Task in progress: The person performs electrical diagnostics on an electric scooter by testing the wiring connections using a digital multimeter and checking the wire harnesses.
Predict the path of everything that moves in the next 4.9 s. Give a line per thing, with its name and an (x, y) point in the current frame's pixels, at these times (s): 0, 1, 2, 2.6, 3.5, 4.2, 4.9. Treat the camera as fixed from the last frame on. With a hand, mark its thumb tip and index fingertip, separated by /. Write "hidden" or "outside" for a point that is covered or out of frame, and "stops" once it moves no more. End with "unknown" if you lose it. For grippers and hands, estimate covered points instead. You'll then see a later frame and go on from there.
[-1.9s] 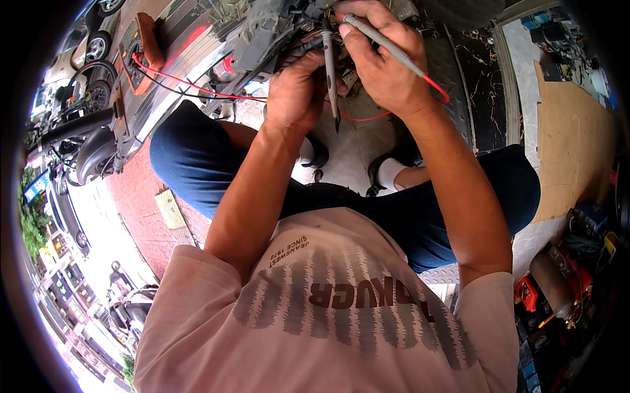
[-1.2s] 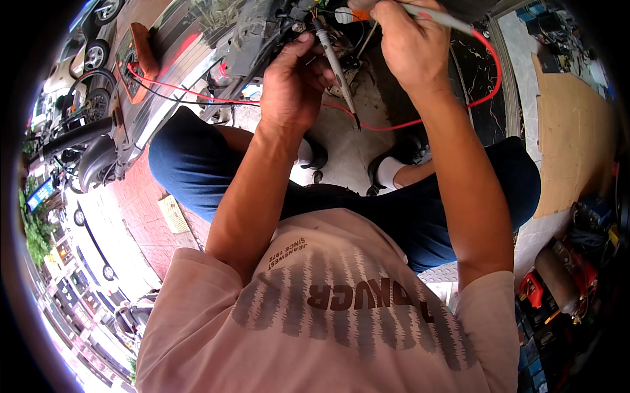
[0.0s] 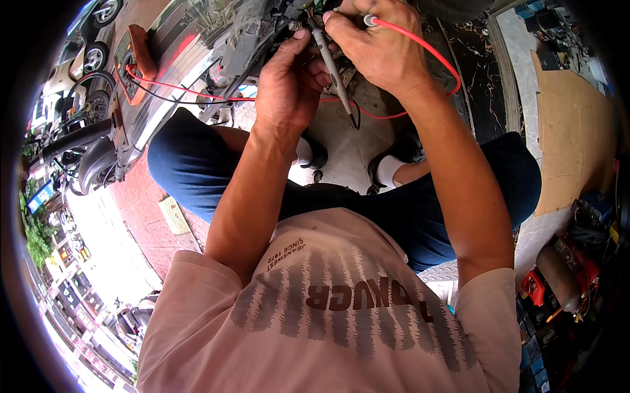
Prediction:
grey multimeter probe with red lead: (364, 20) (329, 22) (366, 37) outside outside outside outside
grey multimeter probe with black lead: (331, 67) (321, 71) (315, 89) hidden hidden hidden hidden
black wire harness with connector: (293, 29) (288, 31) (285, 60) (294, 90) stops
left hand: (293, 36)/(315, 34) (289, 37)/(310, 31) (307, 56)/(311, 51) (319, 73)/(323, 71) (310, 72)/(311, 70) (307, 71)/(310, 71) (318, 76)/(323, 78)
right hand: (338, 13)/(353, 18) (322, 25)/(339, 24) (338, 28)/(347, 29) outside outside outside/(325, 2) outside/(330, 5)

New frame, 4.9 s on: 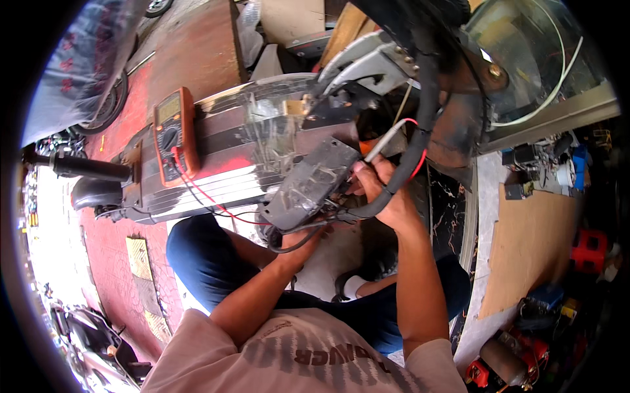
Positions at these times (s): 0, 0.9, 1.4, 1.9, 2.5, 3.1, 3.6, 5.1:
grey multimeter probe with red lead: (382, 142) (391, 145) (372, 140) (366, 133) (370, 130) (371, 131) (376, 125) (363, 134)
grey multimeter probe with black lead: hidden hidden (324, 240) (314, 238) (311, 235) (312, 234) hidden (316, 243)
black wire harness with connector: (310, 226) (331, 228) (309, 217) (309, 208) (304, 204) (306, 204) hidden (305, 211)
left hand: (330, 222)/(332, 222) (340, 219)/(343, 211) (332, 216)/(329, 213) (321, 212)/(322, 206) (316, 209)/(319, 205) (316, 210)/(319, 206) (317, 215)/(320, 214) (320, 214)/(326, 214)
right hand: (360, 167)/(361, 170) (373, 168)/(373, 158) (358, 163)/(358, 155) (353, 155)/(354, 163) (356, 153)/(358, 155) (355, 155)/(358, 161) (351, 163)/(355, 164) (349, 159)/(350, 161)

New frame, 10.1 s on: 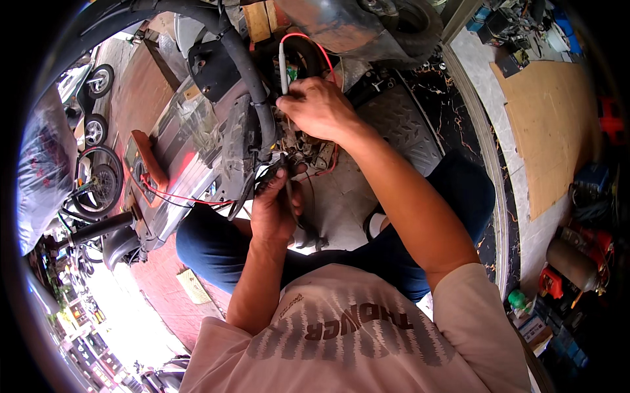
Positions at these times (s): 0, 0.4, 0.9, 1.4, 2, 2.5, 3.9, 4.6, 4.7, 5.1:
grey multimeter probe with red lead: (283, 76) (330, 87) (320, 204) (320, 187) (394, 135) (400, 120) (388, 117) (367, 144) (364, 134) (336, 91)
grey multimeter probe with black lead: (290, 196) (292, 203) (298, 199) (300, 197) (333, 167) (340, 153) (337, 154) (332, 168) (339, 173) (335, 183)
black wire harness with connector: (268, 171) (268, 173) (268, 169) (267, 169) (275, 166) (279, 163) stops
left hand: (279, 171)/(290, 165) (281, 181)/(291, 162) (277, 173)/(291, 157) (276, 170)/(294, 156) (287, 162)/(292, 161) (288, 162)/(295, 160) (289, 164)/(298, 159) (291, 158)/(298, 156) (288, 160)/(296, 157) (286, 162)/(292, 159)
right hand: (280, 102)/(291, 104) (319, 110)/(324, 116) (315, 223)/(329, 213) (317, 212)/(323, 203) (372, 164)/(372, 158) (375, 150)/(375, 144) (371, 147)/(373, 142) (361, 171)/(362, 166) (361, 168)/(359, 162) (320, 131)/(312, 120)

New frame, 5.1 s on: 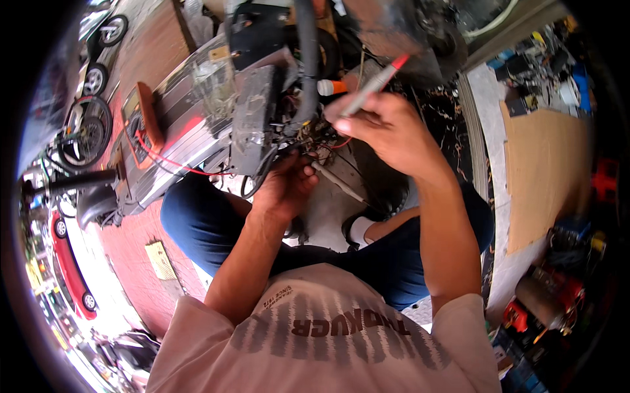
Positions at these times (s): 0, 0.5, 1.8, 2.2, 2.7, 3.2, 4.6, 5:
grey multimeter probe with red lead: (366, 91) (324, 55) (304, 55) (301, 57) (309, 61) (321, 68) (297, 53) (295, 52)
grey multimeter probe with black lead: (336, 182) (307, 186) (309, 179) (310, 179) (333, 179) (352, 168) (309, 182) (308, 182)
black wire harness with connector: (285, 152) (277, 151) (276, 147) (277, 147) (292, 152) (306, 157) (276, 148) (275, 148)
left hand: (291, 151)/(298, 149) (281, 153)/(294, 150) (282, 151)/(295, 151) (284, 151)/(296, 151) (292, 152)/(301, 145) (301, 146)/(313, 139) (282, 153)/(296, 152) (279, 153)/(291, 148)
right hand: (342, 127)/(334, 113) (302, 83)/(310, 88) (292, 95)/(302, 100) (292, 92)/(302, 100) (290, 97)/(295, 102) (307, 101)/(307, 97) (289, 86)/(293, 93) (289, 84)/(290, 89)

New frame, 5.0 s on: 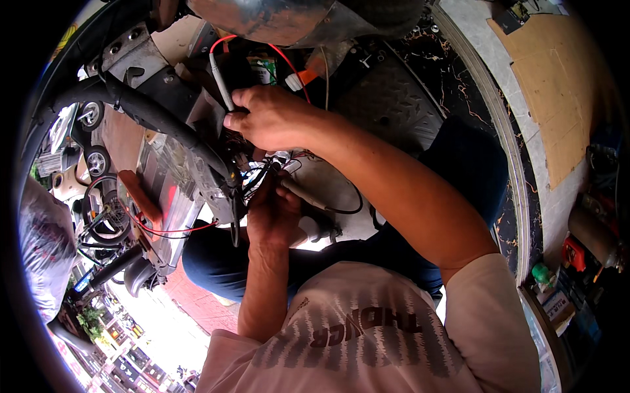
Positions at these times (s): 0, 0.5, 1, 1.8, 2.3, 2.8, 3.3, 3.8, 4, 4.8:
grey multimeter probe with red lead: (220, 84) (228, 80) (228, 82) (226, 92) (263, 83) (258, 77) (249, 78) (240, 80) (252, 86) (328, 153)
grey multimeter probe with black lead: (303, 194) (303, 193) (304, 193) (315, 191) (336, 175) (336, 176) (327, 182) (326, 196) (331, 192) (318, 173)
black wire harness with connector: (258, 175) (259, 174) (260, 174) (261, 178) (285, 178) (286, 178) (269, 181) (265, 181) stops
left hand: (264, 178)/(273, 168) (267, 176)/(277, 170) (267, 176)/(276, 170) (270, 176)/(278, 165) (273, 167)/(284, 154) (272, 166)/(287, 155) (278, 174)/(283, 164) (273, 184)/(277, 180) (274, 184)/(281, 177) (274, 179)/(280, 173)
right hand: (229, 119)/(238, 119) (229, 118)/(241, 117) (229, 120)/(244, 118) (238, 129)/(250, 126) (263, 118)/(260, 109) (265, 117)/(264, 113) (245, 122)/(252, 123) (238, 115)/(244, 116) (251, 116)/(251, 116) (339, 179)/(350, 163)

